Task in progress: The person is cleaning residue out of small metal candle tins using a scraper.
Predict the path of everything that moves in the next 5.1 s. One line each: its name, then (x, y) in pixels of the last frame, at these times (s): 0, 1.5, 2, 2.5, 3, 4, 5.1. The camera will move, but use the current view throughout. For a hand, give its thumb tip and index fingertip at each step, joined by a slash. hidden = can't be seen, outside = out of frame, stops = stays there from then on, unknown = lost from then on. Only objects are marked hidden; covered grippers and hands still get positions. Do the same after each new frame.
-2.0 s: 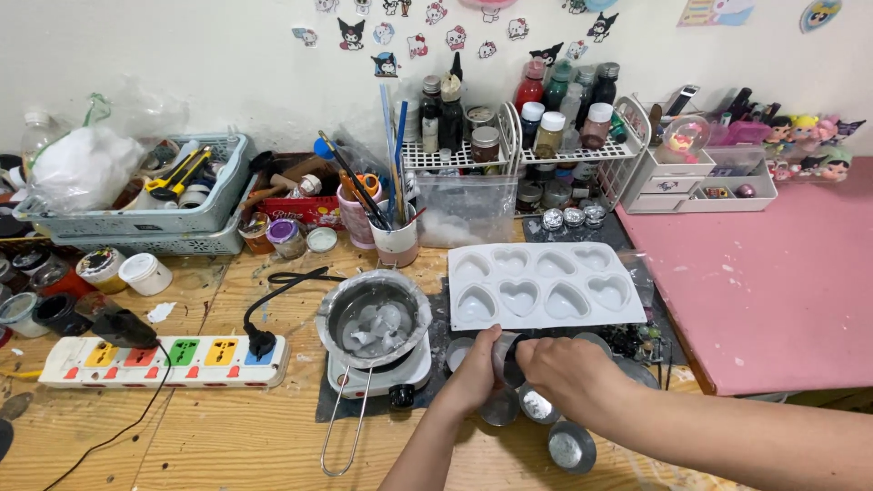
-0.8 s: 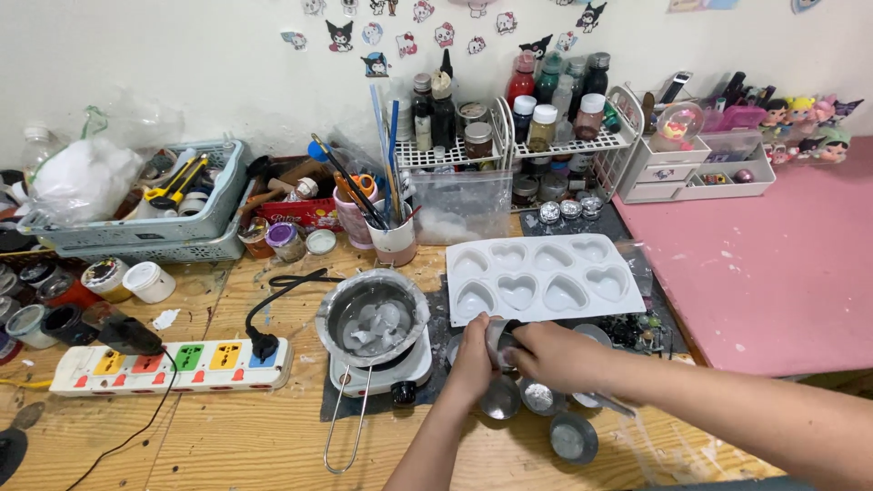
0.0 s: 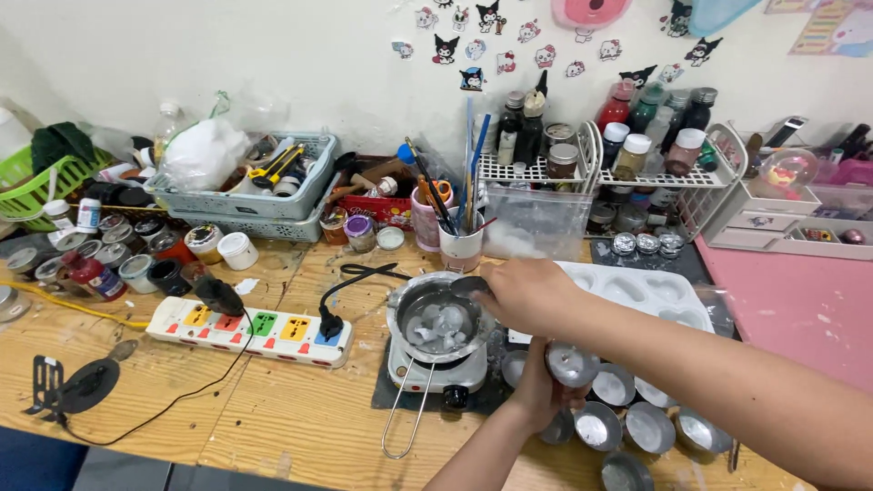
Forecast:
metal spoon scraper: (475, 289) (600, 373) (490, 290) (546, 288) (681, 394) (761, 470) (688, 379)
small metal candle tin: (572, 363) (562, 348) (578, 358) (580, 362) (632, 413) (695, 476) (695, 476)
small metal candle tin: (649, 428) (649, 428) (649, 428) (649, 428) (656, 425) (667, 418) (618, 343)
left hand: (542, 322)/(584, 361) (538, 323)/(562, 347) (551, 329)/(566, 361) (553, 337)/(585, 373) (596, 373)/(637, 401) (671, 454)/(663, 401) (618, 361)/(616, 318)
right hand: (476, 304)/(495, 278) (591, 369)/(599, 394) (492, 297)/(509, 300) (547, 310)/(559, 304) (658, 412)/(653, 399) (745, 477)/(737, 470) (690, 386)/(669, 388)

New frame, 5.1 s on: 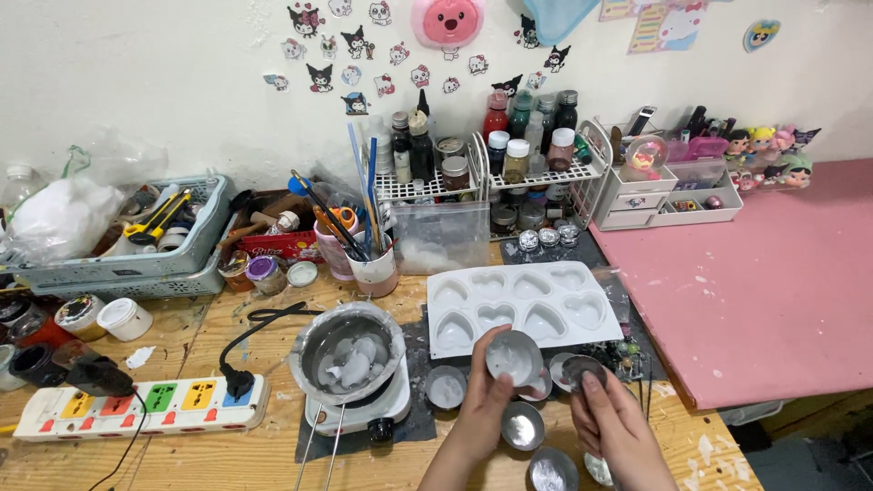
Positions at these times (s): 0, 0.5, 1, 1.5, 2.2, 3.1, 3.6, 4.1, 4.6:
metal spoon scraper: (585, 375) (522, 371) (504, 371) (495, 376) (499, 355) (490, 375) (500, 378) (498, 382) (497, 387)
small metal candle tin: (513, 357) (500, 362) (482, 363) (485, 363) (490, 359) (486, 378) stops
left hand: (513, 376)/(511, 332) (465, 354)/(494, 336) (455, 367)/(476, 337) (447, 352)/(477, 332) (458, 349)/(489, 332) (451, 361)/(487, 353) (471, 353)/(507, 365) (475, 352)/(505, 367) (464, 351)/(500, 365)
right hand: (587, 382)/(572, 387) (545, 383)/(540, 366) (529, 388)/(529, 374) (523, 393)/(528, 378) (533, 377)/(529, 360) (526, 395)/(522, 382) (540, 405)/(527, 385) (533, 402)/(529, 398) (516, 398)/(517, 398)

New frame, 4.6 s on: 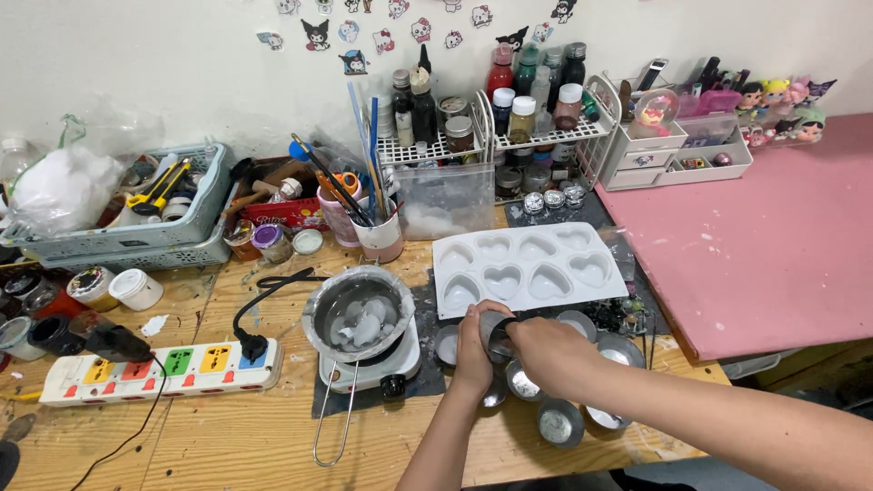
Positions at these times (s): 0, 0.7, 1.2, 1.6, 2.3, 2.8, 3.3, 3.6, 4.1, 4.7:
metal spoon scraper: (502, 338) (528, 358) (513, 343) (472, 319) (408, 274) (504, 321) (508, 338) (504, 338) (499, 333) hidden
small metal candle tin: (496, 334) (495, 337) (484, 330) (465, 314) (489, 329) (491, 329) (500, 341) stops
left hand: (469, 306)/(504, 318) (466, 314)/(505, 319) (452, 317)/(491, 311) (441, 316)/(466, 302) (455, 308)/(492, 303) (458, 320)/(488, 307) (469, 327)/(497, 317) (469, 314)/(502, 319) (481, 309)/(506, 323) (480, 309)/(510, 325)
right hand: (521, 348)/(522, 348) (506, 349)/(515, 355) (492, 336)/(506, 361) (462, 310)/(480, 336) (417, 277)/(436, 266) (545, 342)/(539, 327) (537, 351)/(532, 344) (529, 353)/(524, 352) (531, 356)/(522, 349) (531, 360)/(529, 356)

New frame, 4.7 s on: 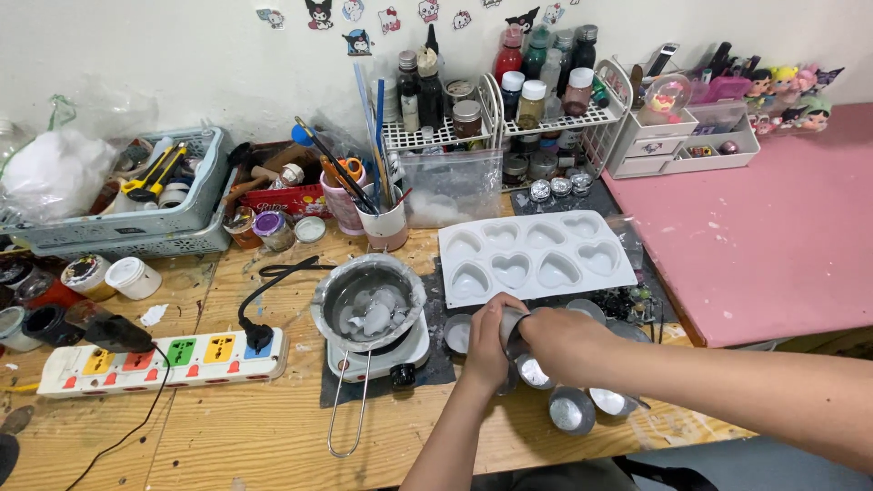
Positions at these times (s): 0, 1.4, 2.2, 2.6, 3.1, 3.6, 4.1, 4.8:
metal spoon scraper: hidden (417, 267) (522, 318) (521, 319) (517, 312) (521, 320) stops
left hand: (493, 302)/(522, 318) (467, 300)/(506, 308) (476, 307)/(507, 296) (480, 306)/(514, 290) (486, 304)/(527, 296) (485, 315)/(508, 297) (476, 312)/(508, 306) (487, 306)/(515, 318)
right hand: (544, 354)/(541, 349) (413, 281)/(437, 261) (577, 332)/(564, 314) (574, 333)/(558, 313) (564, 327)/(547, 302) (565, 341)/(560, 325) (552, 342)/(546, 332) (559, 342)/(547, 327)

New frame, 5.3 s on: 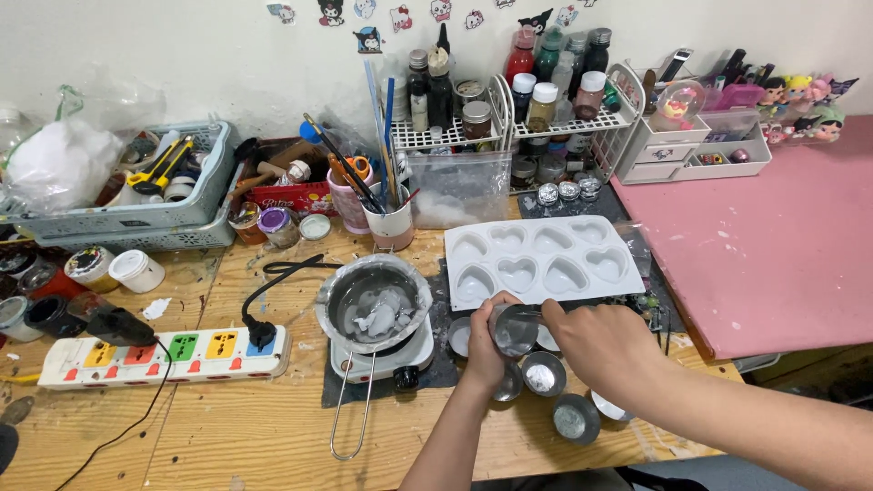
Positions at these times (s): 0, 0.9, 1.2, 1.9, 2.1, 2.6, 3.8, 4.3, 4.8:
metal spoon scraper: (527, 315) (526, 323) (523, 322) (511, 325) (512, 325) (521, 334) (514, 344) (512, 340) (510, 337)
left hand: (484, 301)/(516, 318) (489, 310)/(518, 318) (486, 305)/(517, 317) (476, 302)/(507, 306) (474, 304)/(508, 307) (491, 315)/(522, 320) (500, 312)/(521, 327) (489, 317)/(512, 321) (493, 300)/(520, 318)
right hand: (573, 337)/(568, 321) (555, 340)/(553, 333) (552, 333)/(551, 322) (558, 348)/(555, 338) (554, 339)/(552, 333) (555, 354)/(549, 343) (553, 363)/(544, 354) (540, 359)/(543, 358) (544, 353)/(536, 346)

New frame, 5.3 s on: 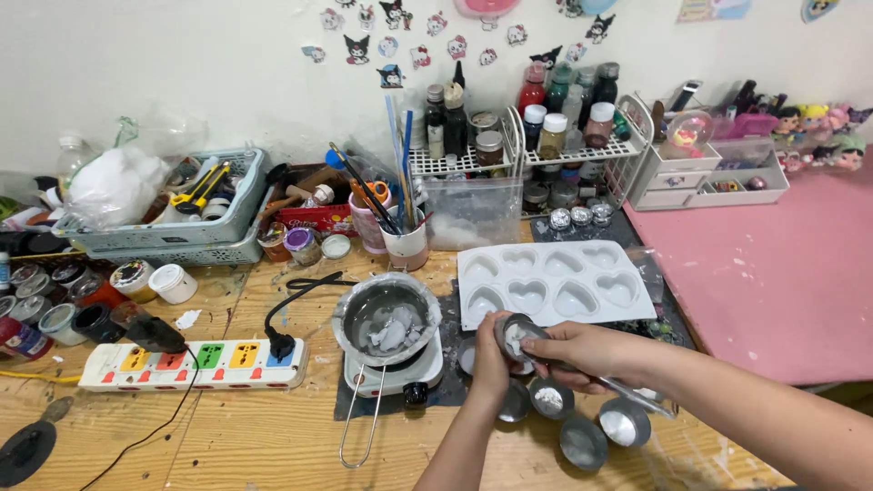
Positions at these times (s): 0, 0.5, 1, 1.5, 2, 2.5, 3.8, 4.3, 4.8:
metal spoon scraper: (539, 345) (412, 286) (536, 311) (551, 371) (567, 360) (548, 332) (528, 318) (543, 333) (432, 307)
small metal candle tin: (514, 337) (528, 341) (521, 341) (533, 350) (534, 346) (525, 340) (502, 331) (525, 333) (406, 317)
left hand: (485, 314)/(514, 322) (494, 316)/(522, 334) (489, 316)/(528, 329) (508, 325)/(542, 327) (509, 322)/(541, 326) (495, 322)/(527, 323) (470, 328)/(496, 308) (506, 321)/(524, 313) (420, 321)/(391, 289)
right hand: (524, 341)/(548, 373) (415, 311)/(432, 279) (545, 324)/(527, 324) (571, 385)/(567, 370) (577, 373)/(563, 370) (565, 350)/(563, 334) (546, 328)/(551, 319) (557, 345)/(560, 345) (439, 315)/(442, 308)

